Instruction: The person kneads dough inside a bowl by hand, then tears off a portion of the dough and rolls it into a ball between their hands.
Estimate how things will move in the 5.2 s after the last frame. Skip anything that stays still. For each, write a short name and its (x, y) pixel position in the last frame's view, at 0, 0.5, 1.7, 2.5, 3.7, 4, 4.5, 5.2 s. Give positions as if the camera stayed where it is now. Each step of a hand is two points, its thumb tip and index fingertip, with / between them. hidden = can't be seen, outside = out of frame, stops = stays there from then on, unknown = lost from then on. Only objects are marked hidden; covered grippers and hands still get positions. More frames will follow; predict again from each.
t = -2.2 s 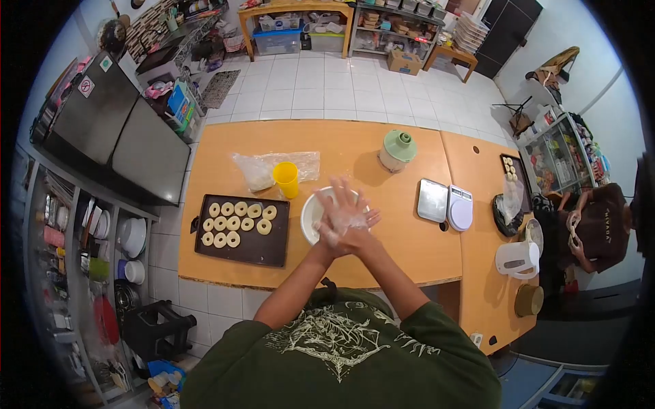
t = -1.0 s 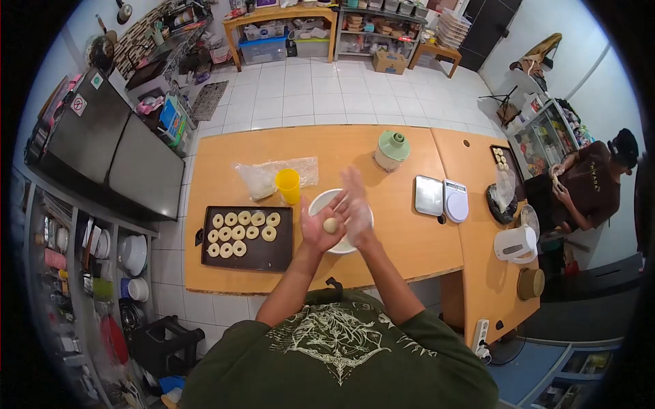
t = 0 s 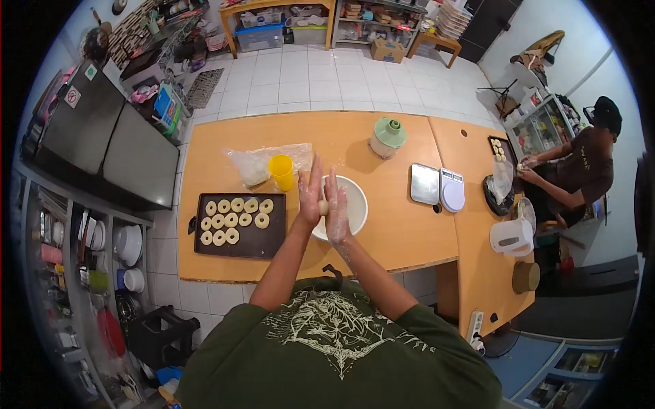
small piece of pale dough: (323, 208) (333, 205) (337, 204) (343, 203) (333, 203) (335, 204) (341, 203) hidden
left hand: (302, 171)/(318, 154) (311, 172)/(324, 157) (323, 184)/(333, 175) (324, 179)/(341, 165) (321, 182)/(331, 171) (312, 179)/(332, 170) (315, 175)/(344, 173) (325, 175)/(349, 170)
right hand: (344, 184)/(333, 166) (352, 180)/(335, 171) (356, 172)/(344, 165) (360, 173)/(346, 164) (358, 170)/(344, 160) (339, 184)/(337, 166) (346, 178)/(341, 158) (329, 172)/(334, 153)

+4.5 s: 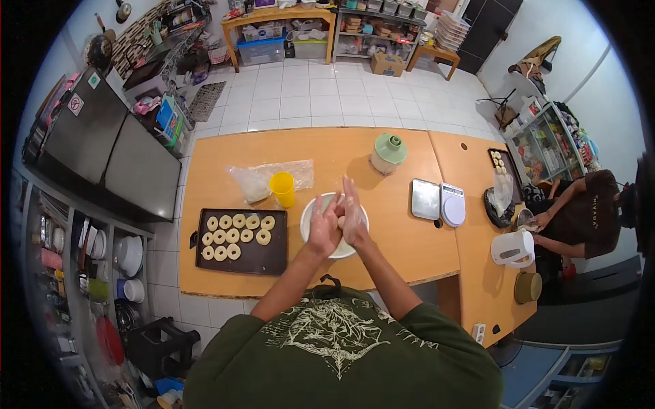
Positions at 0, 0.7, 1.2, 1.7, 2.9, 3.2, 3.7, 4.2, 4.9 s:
small piece of pale dough: (342, 222) hidden hidden hidden hidden (348, 220) (350, 215) (349, 206) (354, 213)
left hand: (317, 194)/(345, 191) (327, 193)/(350, 188) (322, 189)/(357, 183) (320, 193)/(353, 185) (333, 191)/(329, 167) (338, 202)/(352, 183) (333, 222)/(345, 169) (337, 207)/(346, 162) (337, 208)/(347, 180)
right hand: (347, 197)/(342, 176) (331, 191)/(335, 172) (312, 214)/(310, 188) (310, 219)/(310, 193) (357, 193)/(336, 181) (370, 182)/(352, 176) (347, 205)/(360, 164) (382, 183)/(352, 162) (375, 179)/(358, 166)

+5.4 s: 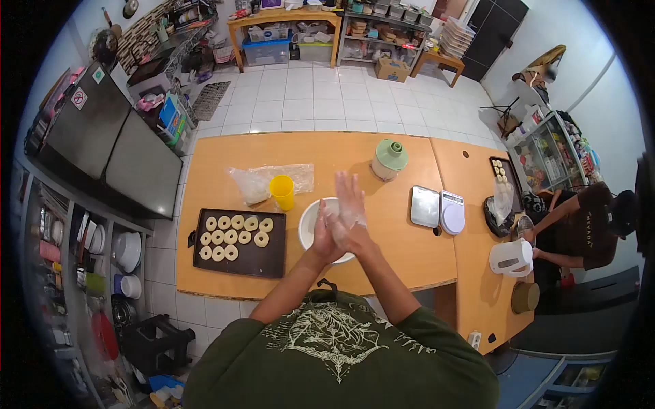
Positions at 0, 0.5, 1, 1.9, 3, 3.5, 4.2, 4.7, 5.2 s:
left hand: (318, 198)/(356, 194) (313, 199)/(360, 198) (307, 197)/(361, 196) (307, 205)/(355, 205) (295, 221)/(323, 191) (308, 194)/(351, 188) (307, 192)/(349, 187) (307, 196)/(350, 189) (309, 198)/(352, 193)
right hand: (321, 209)/(340, 174) (307, 215)/(324, 179) (306, 225)/(316, 182) (314, 216)/(332, 180) (306, 236)/(310, 199) (315, 227)/(323, 194) (320, 259)/(332, 227) unknown

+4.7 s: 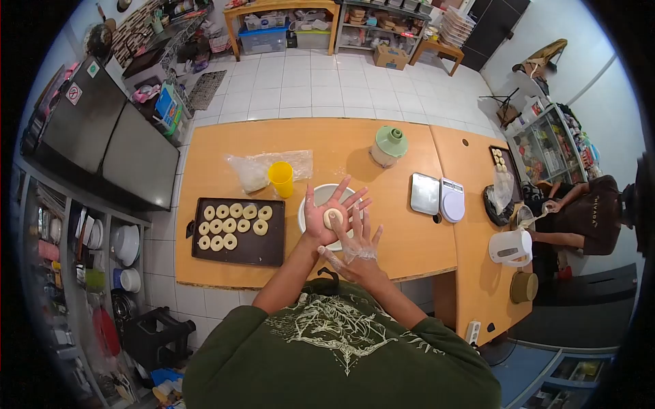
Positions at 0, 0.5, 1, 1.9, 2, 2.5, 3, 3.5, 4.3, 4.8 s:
small piece of pale dough: (333, 218) (334, 221) (332, 223) (329, 221) (329, 220) (330, 220) (332, 225) (332, 231) (335, 226) (330, 224)
left hand: (307, 182)/(350, 175) (309, 184)/(353, 178) (309, 185)/(353, 179) (301, 188)/(343, 177) (300, 188)/(343, 176) (301, 187)/(343, 175) (302, 192)/(345, 179) (304, 195)/(348, 183) (307, 193)/(348, 184) (300, 194)/(342, 180)

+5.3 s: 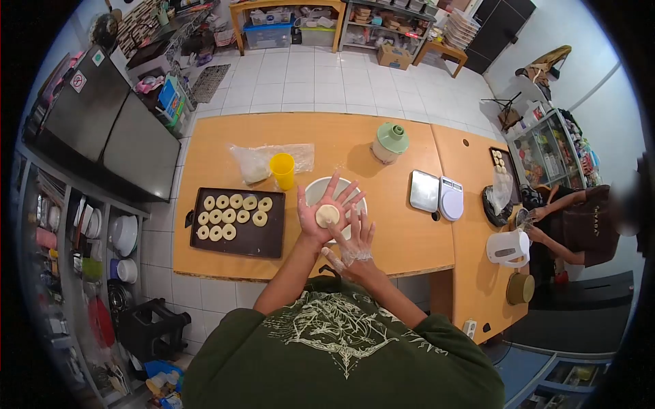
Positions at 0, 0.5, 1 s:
right hand: (323, 249)/(327, 221) (324, 241)/(330, 215) (329, 229)/(334, 205)

